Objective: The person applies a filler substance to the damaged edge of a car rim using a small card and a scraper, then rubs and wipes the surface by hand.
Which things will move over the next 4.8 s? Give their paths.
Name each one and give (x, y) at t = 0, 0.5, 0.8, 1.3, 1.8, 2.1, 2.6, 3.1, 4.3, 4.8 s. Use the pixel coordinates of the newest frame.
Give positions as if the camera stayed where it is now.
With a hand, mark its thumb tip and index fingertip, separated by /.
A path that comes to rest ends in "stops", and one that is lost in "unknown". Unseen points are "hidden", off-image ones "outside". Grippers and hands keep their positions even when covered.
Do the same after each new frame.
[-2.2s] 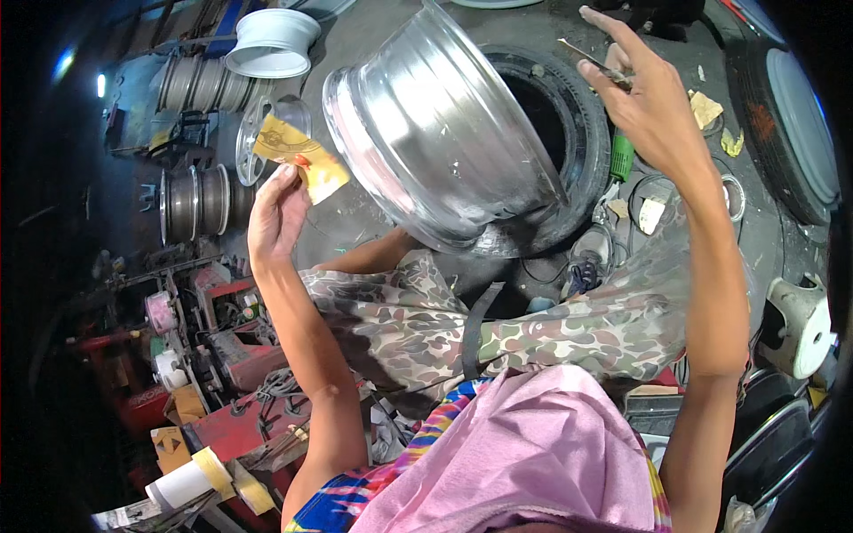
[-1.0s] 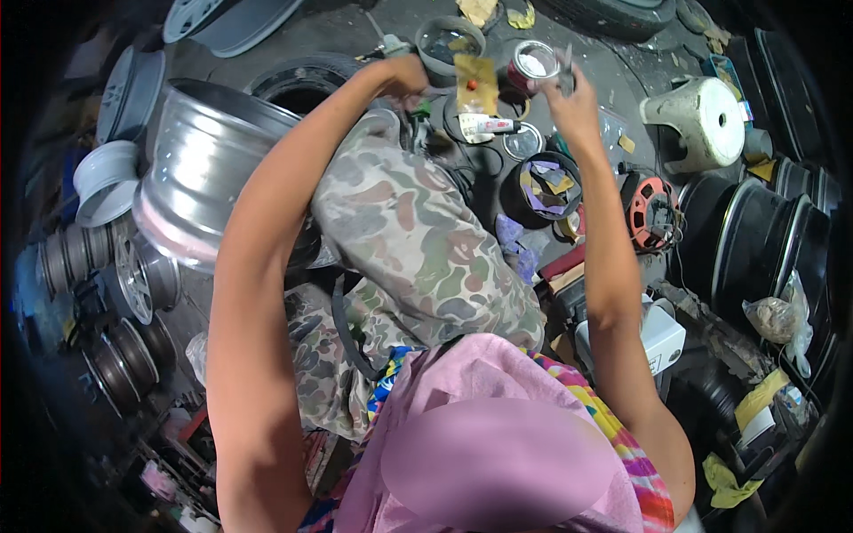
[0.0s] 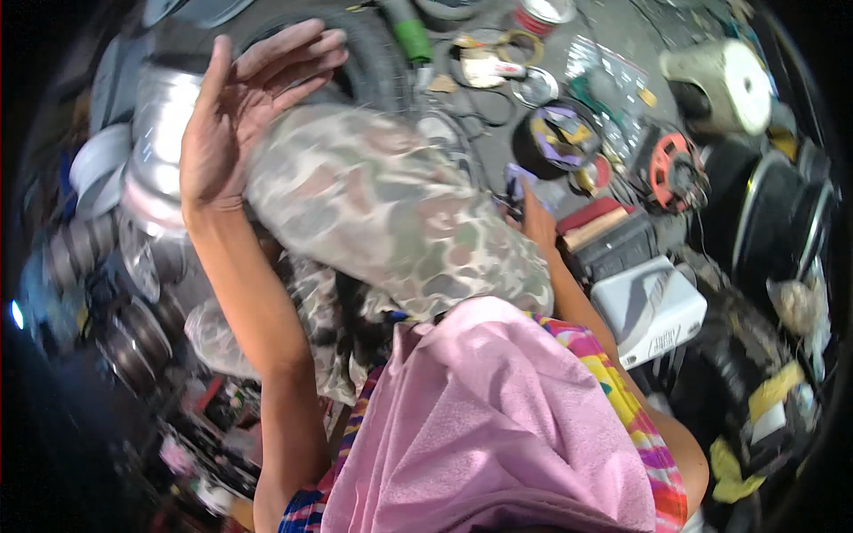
yellow mixing card: (472, 44) (472, 44) (472, 44) (472, 44) (472, 44) (472, 44) (472, 44) (472, 44) (287, 60) (224, 134)
thin metal scraper: (509, 203) hidden hidden hidden hidden hidden hidden hidden hidden (601, 81)
polished silver car rim with pink filler: (167, 147) (167, 147) (167, 147) (167, 147) (167, 147) (167, 147) (167, 147) (167, 147) (200, 131) (233, 129)
beige cloth: hidden hidden hidden hidden hidden hidden hidden (549, 280) hidden (469, 74)
left hand: (219, 42)/(316, 28) (305, 268)/(298, 268) (249, 268)/(253, 270) (343, 274)/(339, 270) (364, 265)/(361, 265) (355, 282)/(353, 280) (295, 321)/(294, 318) (137, 281)/(150, 293) (148, 205)/(166, 217) (126, 180)/(139, 201)
right hand: (510, 217)/(524, 174) (577, 218)/(600, 182) (631, 181)/(659, 150) outside outside (591, 11)/outside (677, 108)/(693, 81) (585, 109)/(585, 62) (581, 213)/(616, 163) (563, 91)/(607, 25)

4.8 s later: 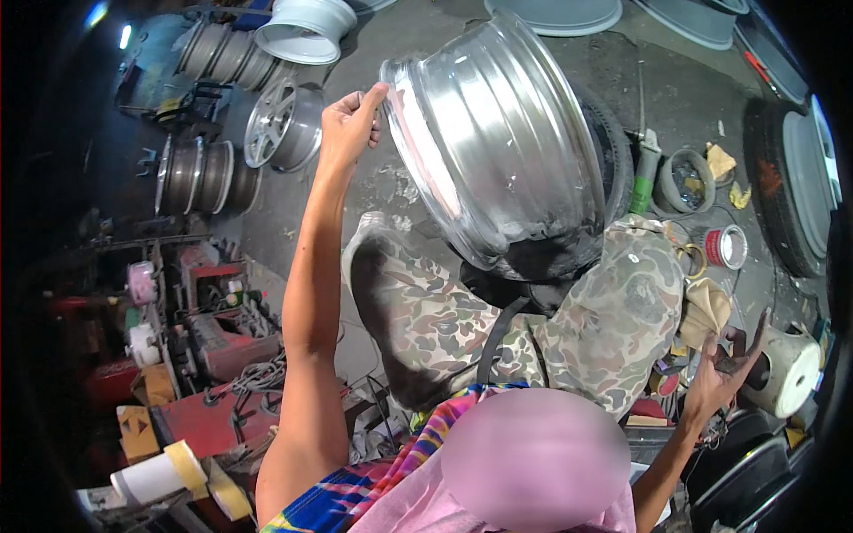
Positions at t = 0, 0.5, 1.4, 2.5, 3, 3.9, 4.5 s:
yellow mixing card: (507, 156) (698, 241) hidden hidden hidden hidden hidden
thin metal scraper: (737, 346) (761, 339) hidden hidden hidden (742, 370) (688, 358)
beige cloth: (704, 310) (726, 308) (809, 339) hidden (722, 428) (684, 312) (657, 297)
left hand: (384, 84)/(375, 114) (470, 157)/(493, 201) (814, 238)/(803, 229) unknown
right hand: (717, 338)/(762, 317) (739, 327)/(781, 293) unknown

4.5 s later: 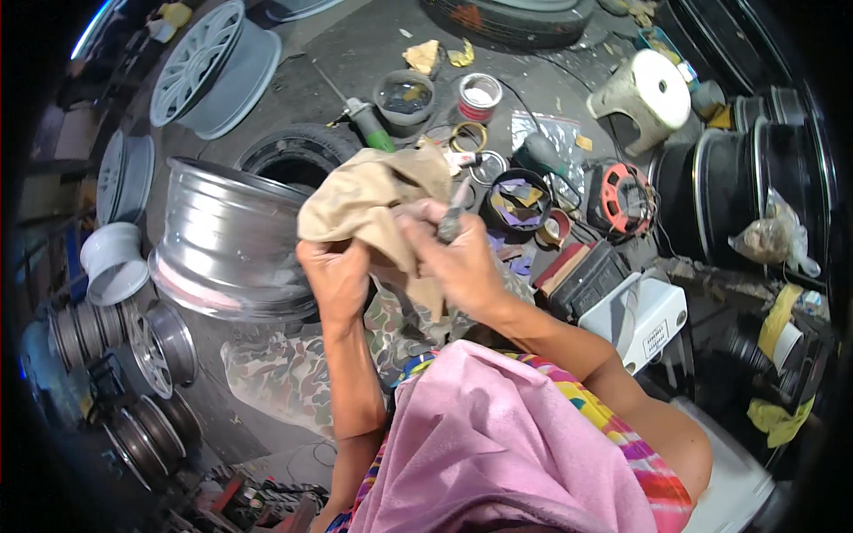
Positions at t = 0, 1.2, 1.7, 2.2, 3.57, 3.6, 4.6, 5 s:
yellow mixing card: hidden (437, 143) (385, 68) (347, 209) (342, 209) (342, 211) (359, 154) (442, 132)
thin metal scraper: (454, 211) (475, 133) (491, 127) (471, 144) (398, 182) (395, 180) (475, 97) (501, 119)
beige cloth: (380, 211) (375, 261) stops
left hand: (369, 216)/(355, 190) (262, 284)/(274, 274) (355, 95)/(378, 95) (311, 197)/(318, 183) (326, 184)/(333, 171) (326, 184)/(333, 172) (328, 138)/(337, 128) (258, 203)/(277, 207)
right hand: (399, 225)/(395, 230) (446, 141)/(452, 144) (416, 120)/(417, 129) (477, 163)/(456, 139) (411, 192)/(412, 183) (409, 182)/(411, 174) (418, 127)/(416, 138) (475, 132)/(478, 140)

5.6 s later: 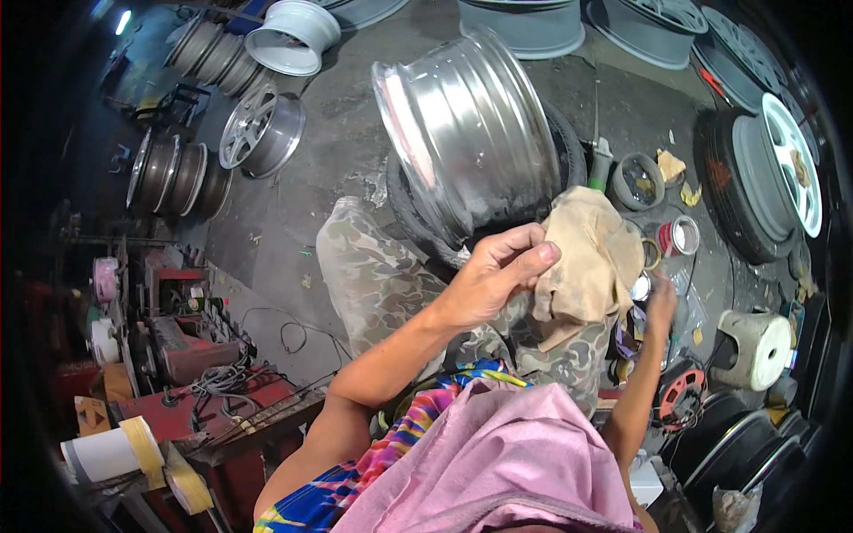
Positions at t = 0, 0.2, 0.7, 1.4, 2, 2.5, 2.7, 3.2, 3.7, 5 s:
yellow mixing card: hidden hidden hidden hidden (635, 264) hidden hidden hidden hidden (653, 256)
thin metal scraper: (673, 287) (665, 294) (633, 318) (634, 330) (690, 265) (689, 198) (676, 186) (689, 197) (721, 212) (677, 252)
polished silver car rim with pink filler: (467, 140) (467, 140) (467, 140) (467, 140) (467, 140) (478, 123) (487, 114) (491, 111) (494, 123) (471, 125)
beige cloth: (586, 264) (592, 261) (597, 245) (599, 247) (602, 266) stops
left hand: (543, 253)/(545, 269) (555, 253)/(566, 245) (601, 317)/(593, 300) (604, 323)/(586, 313) (537, 234)/(553, 226) (446, 179)/(437, 192) (499, 148)/(489, 158) (569, 123)/(540, 133) (466, 159)/(459, 169) (671, 191)/(666, 182)
right hand: (663, 276)/(652, 279) (697, 294)/(680, 295) (621, 324)/(635, 316) (628, 338)/(645, 332) (682, 259)/(683, 264) (668, 201)/(672, 214) (660, 190)/(657, 194) (671, 191)/(666, 191) (712, 210)/(703, 216) (672, 266)/(677, 254)

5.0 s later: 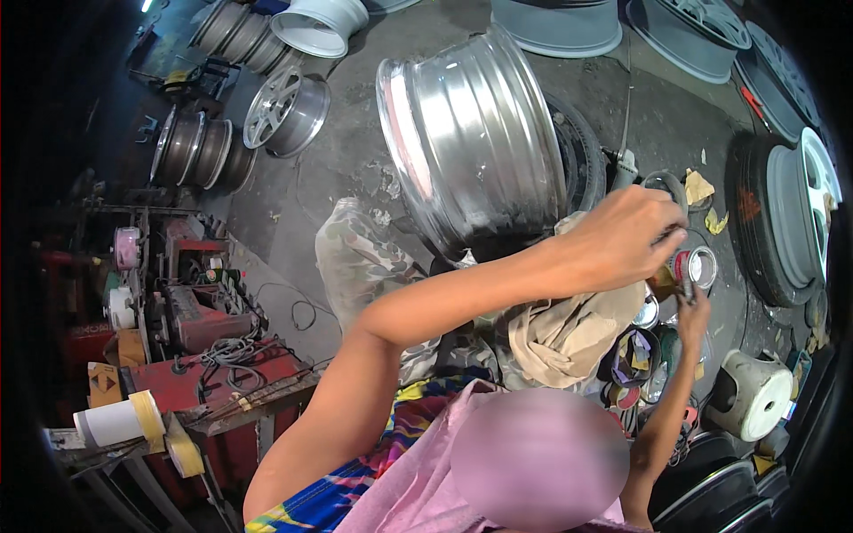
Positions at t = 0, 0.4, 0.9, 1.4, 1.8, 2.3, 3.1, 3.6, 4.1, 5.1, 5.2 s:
yellow mixing card: (662, 282) (698, 282) (693, 227) (716, 190) (719, 199) (712, 207) (730, 210) (736, 216) (736, 218) (710, 193) (704, 190)
thin metal scraper: (688, 282) (760, 302) (747, 254) (710, 267) (702, 280) (741, 287) (721, 261) (717, 255) (703, 251) (710, 283) (705, 276)
left hand: (678, 238)/(675, 226) (698, 250)/(697, 246) (680, 203)/(678, 204) (703, 172)/(700, 172) (710, 182)/(707, 182) (701, 192)/(698, 193) (715, 195)/(712, 202) (724, 194)/(723, 195) (725, 200)/(723, 199) (697, 188)/(694, 190) (692, 190)/(688, 191)
right hand: (680, 297)/(688, 284) (742, 292)/(742, 282) (747, 274)/(743, 271) (713, 274)/(716, 267) (705, 283)/(708, 285) (743, 292)/(741, 290) (718, 280)/(730, 265) (719, 277)/(724, 262) (707, 273)/(703, 262) (716, 292)/(716, 295) (711, 282)/(712, 286)

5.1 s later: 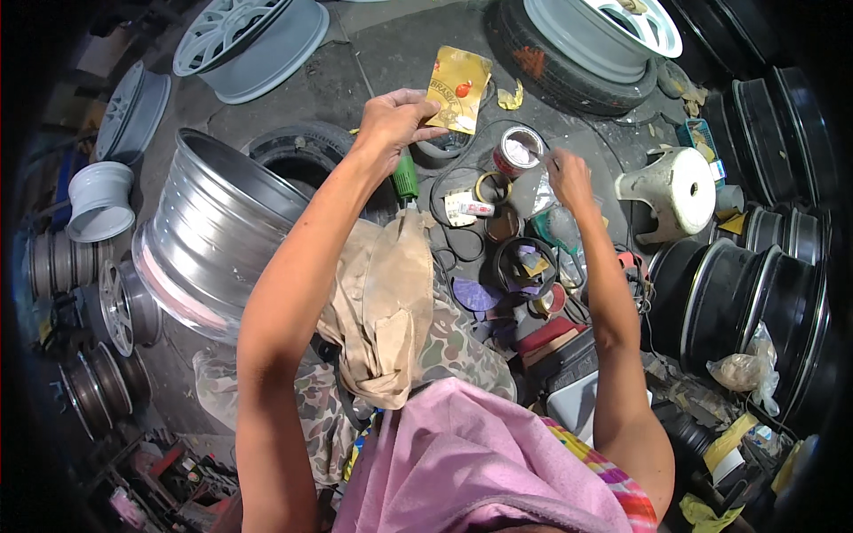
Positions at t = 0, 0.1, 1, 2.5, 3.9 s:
yellow mixing card: (457, 89) (450, 92) (464, 99) (472, 86) (441, 81)
thin metal scraper: (537, 155) (532, 152) (556, 136) (517, 152) (523, 145)
left hand: (435, 99)/(437, 102) (433, 104)/(434, 107) (448, 108)/(451, 114) (452, 97)/(455, 103) (434, 99)/(436, 103)
right hand: (549, 158)/(553, 159) (541, 151)/(546, 153) (571, 144)/(564, 146) (534, 175)/(524, 160) (532, 144)/(533, 147)

